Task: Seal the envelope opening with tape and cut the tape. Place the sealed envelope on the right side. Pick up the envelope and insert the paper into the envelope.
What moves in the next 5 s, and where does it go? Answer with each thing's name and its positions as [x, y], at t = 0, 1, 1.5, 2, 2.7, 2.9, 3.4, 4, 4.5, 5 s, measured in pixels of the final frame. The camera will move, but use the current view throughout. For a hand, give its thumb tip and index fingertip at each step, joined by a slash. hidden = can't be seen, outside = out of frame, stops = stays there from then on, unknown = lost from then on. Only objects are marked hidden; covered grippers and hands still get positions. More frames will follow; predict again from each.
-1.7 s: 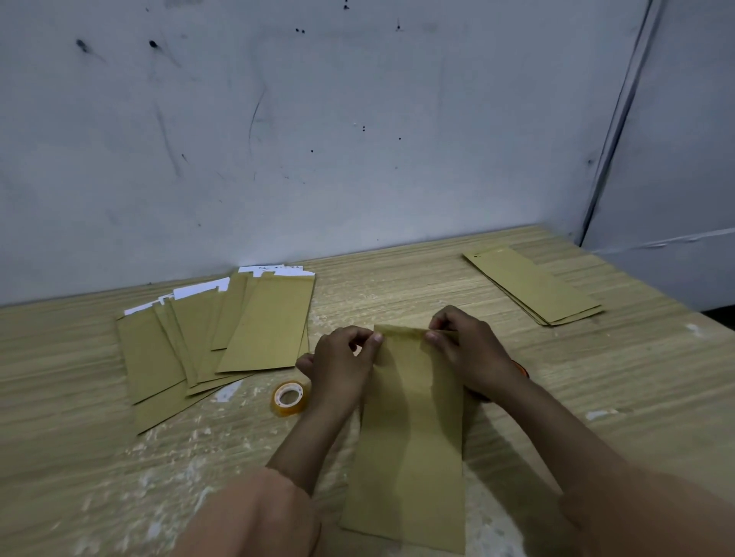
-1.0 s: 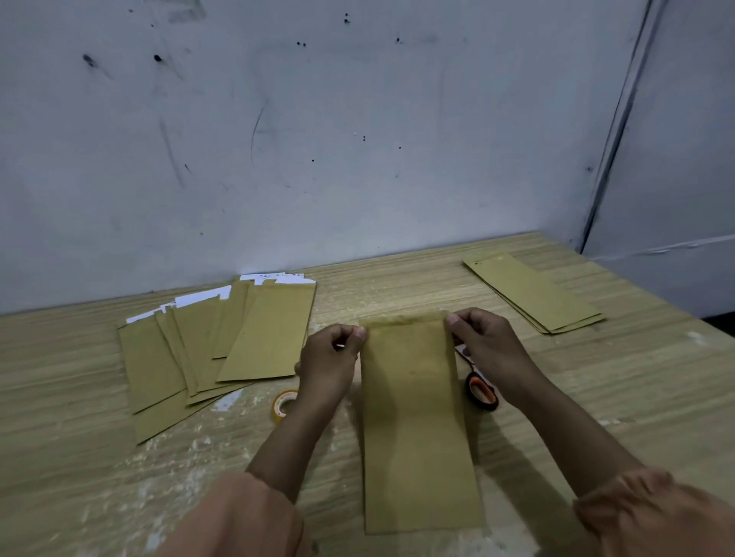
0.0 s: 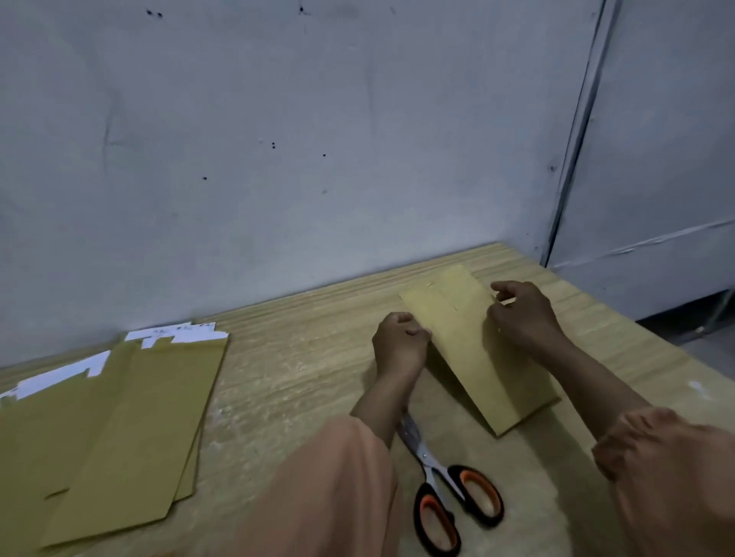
brown envelope: [475, 342] [487, 329] stops
brown envelope: [144, 431] [144, 431] [154, 425] [136, 422] outside outside outside outside outside outside
white paper sheet: [200, 335] [200, 335] [200, 335] [159, 334] [320, 374] [324, 408] [353, 453] hidden hidden hidden
left hand: [426, 328]/[413, 316] [312, 354]/[315, 361] [176, 430]/[107, 417] [101, 400]/[87, 388] outside/[192, 540] [201, 547]/outside [214, 534]/outside [218, 526]/outside [240, 515]/[239, 531] [291, 507]/[302, 441]
right hand: [492, 301]/[491, 279] [368, 338]/[370, 328] [187, 448]/[211, 413] [183, 440]/[214, 405] [317, 415]/[307, 415] [315, 463]/[309, 473] [331, 523]/[313, 499] [309, 534]/[295, 495] [318, 476]/[317, 451] [323, 475]/[306, 457]

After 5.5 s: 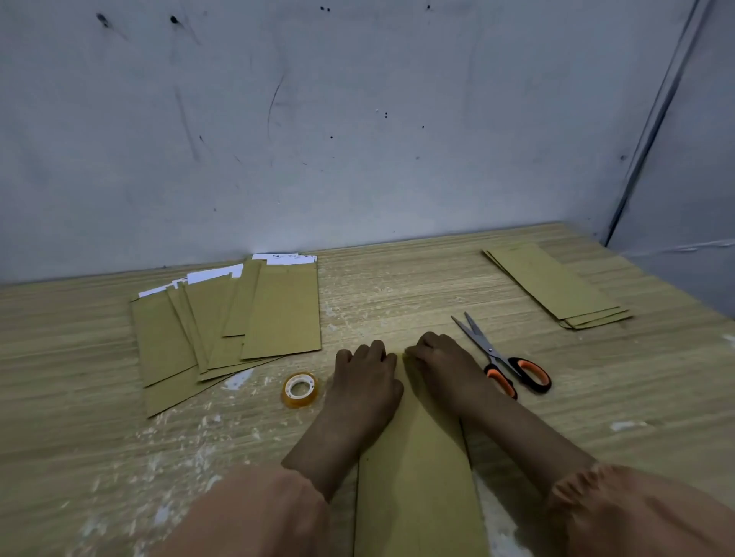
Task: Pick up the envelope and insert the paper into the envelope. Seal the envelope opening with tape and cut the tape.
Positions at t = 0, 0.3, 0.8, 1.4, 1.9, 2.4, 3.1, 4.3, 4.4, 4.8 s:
roll of yellowish clear tape: [300, 389] [300, 389] [300, 389] [300, 389] [305, 383] [337, 347] [360, 340] [361, 334] [374, 337] [353, 337]
left hand: [401, 369]/[396, 355] [389, 389]/[380, 398] [375, 365]/[378, 349] [312, 393]/[298, 382] [316, 376]/[310, 363] [342, 347]/[337, 331] [352, 384]/[355, 358] [385, 317]/[362, 346] [378, 316]/[366, 347] [376, 328]/[356, 343]
right hand: [419, 357]/[398, 341] [416, 358]/[402, 340] [410, 358]/[398, 346] [396, 356]/[391, 348] [382, 364]/[373, 352] [387, 345]/[378, 328] [380, 339]/[372, 333] [431, 328]/[437, 344] [435, 330]/[439, 345] [433, 333]/[441, 350]

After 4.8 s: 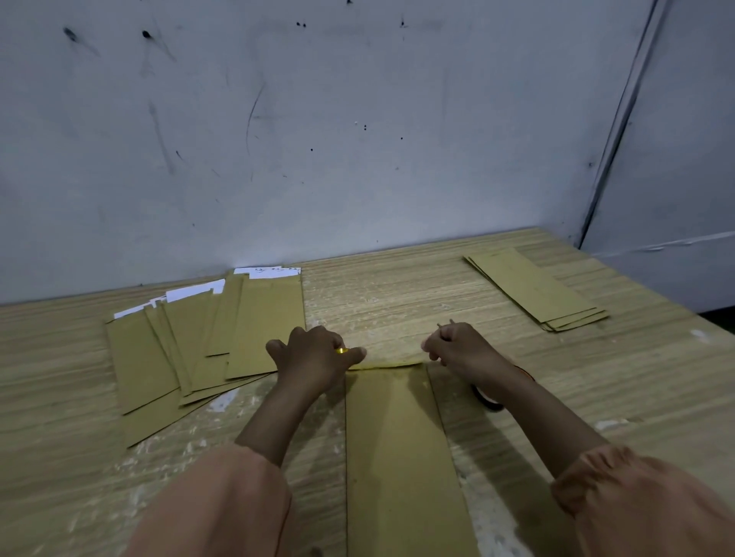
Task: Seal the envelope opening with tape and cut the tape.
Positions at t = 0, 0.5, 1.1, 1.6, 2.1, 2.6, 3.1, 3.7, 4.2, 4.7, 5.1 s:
roll of yellowish clear tape: [341, 350] [343, 354] [345, 356] [347, 356] [349, 357] hidden hidden [351, 362] [344, 367] hidden hidden
left hand: [365, 340]/[345, 356] [364, 343]/[336, 355] [364, 351]/[338, 363] [365, 353]/[339, 362] [365, 355]/[339, 356] [358, 358]/[341, 347] [359, 358]/[339, 352] [367, 354]/[340, 360] [342, 345]/[329, 370] [340, 353]/[316, 363] [341, 359]/[314, 366]
right hand: [421, 343]/[429, 359] [422, 349]/[430, 366] [420, 358]/[436, 372] [416, 357]/[432, 369] [415, 360]/[431, 371] [414, 361]/[428, 362] [427, 363]/[443, 352] [372, 358]/[370, 358] [367, 362]/[367, 361] [362, 365]/[367, 365] [351, 367]/[367, 369]

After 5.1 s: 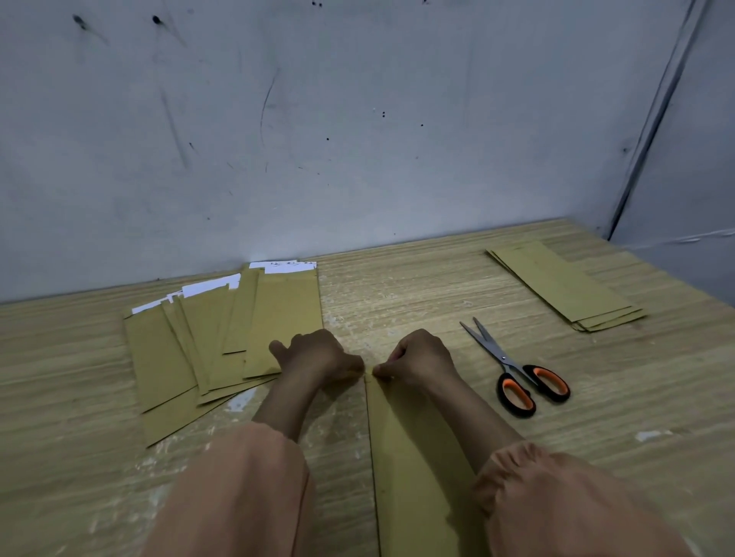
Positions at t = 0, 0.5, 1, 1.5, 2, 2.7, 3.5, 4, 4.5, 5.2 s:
brown envelope: [431, 462] [441, 459] [451, 454] [451, 454] [465, 452] [473, 459] stops
black and orange scissors: [508, 364] [508, 364] [508, 364] [508, 364] [508, 364] [508, 364] [456, 387] [430, 440] [401, 429] [396, 426]
left hand: [359, 358]/[332, 366] [361, 358]/[339, 366] [359, 354]/[336, 366] [351, 354]/[345, 359] [358, 362]/[340, 362] [355, 358]/[350, 379] [351, 363]/[348, 381] [347, 361]/[334, 380] stops
right hand: [371, 367]/[386, 369] [364, 367]/[386, 366] [367, 368]/[385, 365] [368, 369]/[385, 371] [370, 371]/[385, 369] [456, 354]/[449, 349] [443, 389]/[451, 391] [416, 408]/[413, 451] [389, 388]/[383, 436] [381, 389]/[382, 433]

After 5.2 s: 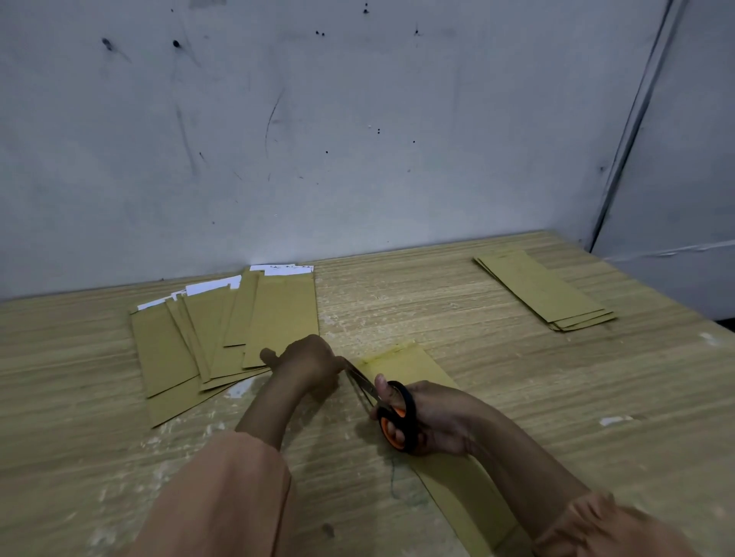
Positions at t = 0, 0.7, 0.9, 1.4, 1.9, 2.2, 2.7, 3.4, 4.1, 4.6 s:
black and orange scissors: [380, 400] [378, 397] [378, 398] [372, 402] [371, 403] [371, 401] [372, 400] [373, 393] [476, 364] [497, 365]
left hand: [340, 357]/[330, 372] [323, 356]/[316, 366] [326, 367]/[327, 373] [314, 398]/[318, 411] [314, 380]/[316, 375] [323, 390]/[310, 380] [326, 352]/[333, 353] [333, 354]/[341, 361] [360, 359]/[350, 351] [359, 357]/[349, 348]
right hand: [369, 373]/[370, 415] [365, 370]/[368, 414] [362, 373]/[369, 415] [359, 378]/[371, 419] [357, 380]/[371, 420] [356, 383]/[370, 420] [365, 369]/[368, 418] [371, 363]/[372, 422] [473, 373]/[498, 359] [454, 353]/[464, 357]

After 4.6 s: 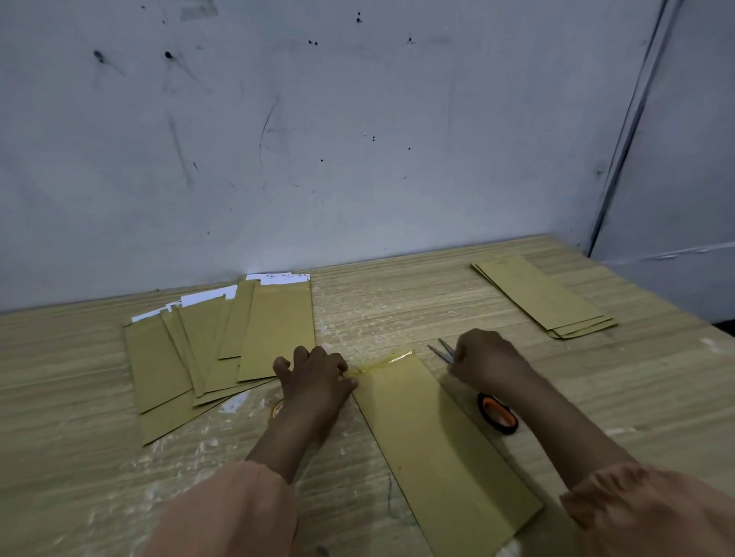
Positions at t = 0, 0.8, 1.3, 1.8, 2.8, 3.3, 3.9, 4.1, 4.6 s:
brown envelope: [441, 446] [417, 433] [427, 427] [446, 412] [462, 385] [508, 328] [540, 301] stops
left hand: [355, 368]/[346, 359] [338, 347]/[343, 354] [356, 328]/[362, 346] [386, 312]/[395, 333] [417, 311]/[414, 326] [457, 295]/[440, 285] [495, 278]/[501, 280] [473, 276]/[473, 275] [327, 301]/[320, 305]
right hand: [452, 363]/[462, 367] [412, 336]/[413, 326] [426, 321]/[424, 324] [460, 306]/[452, 313] [473, 316]/[476, 309] [520, 298]/[522, 289] [551, 277]/[553, 272] [528, 277]/[530, 272] [378, 303]/[380, 300]

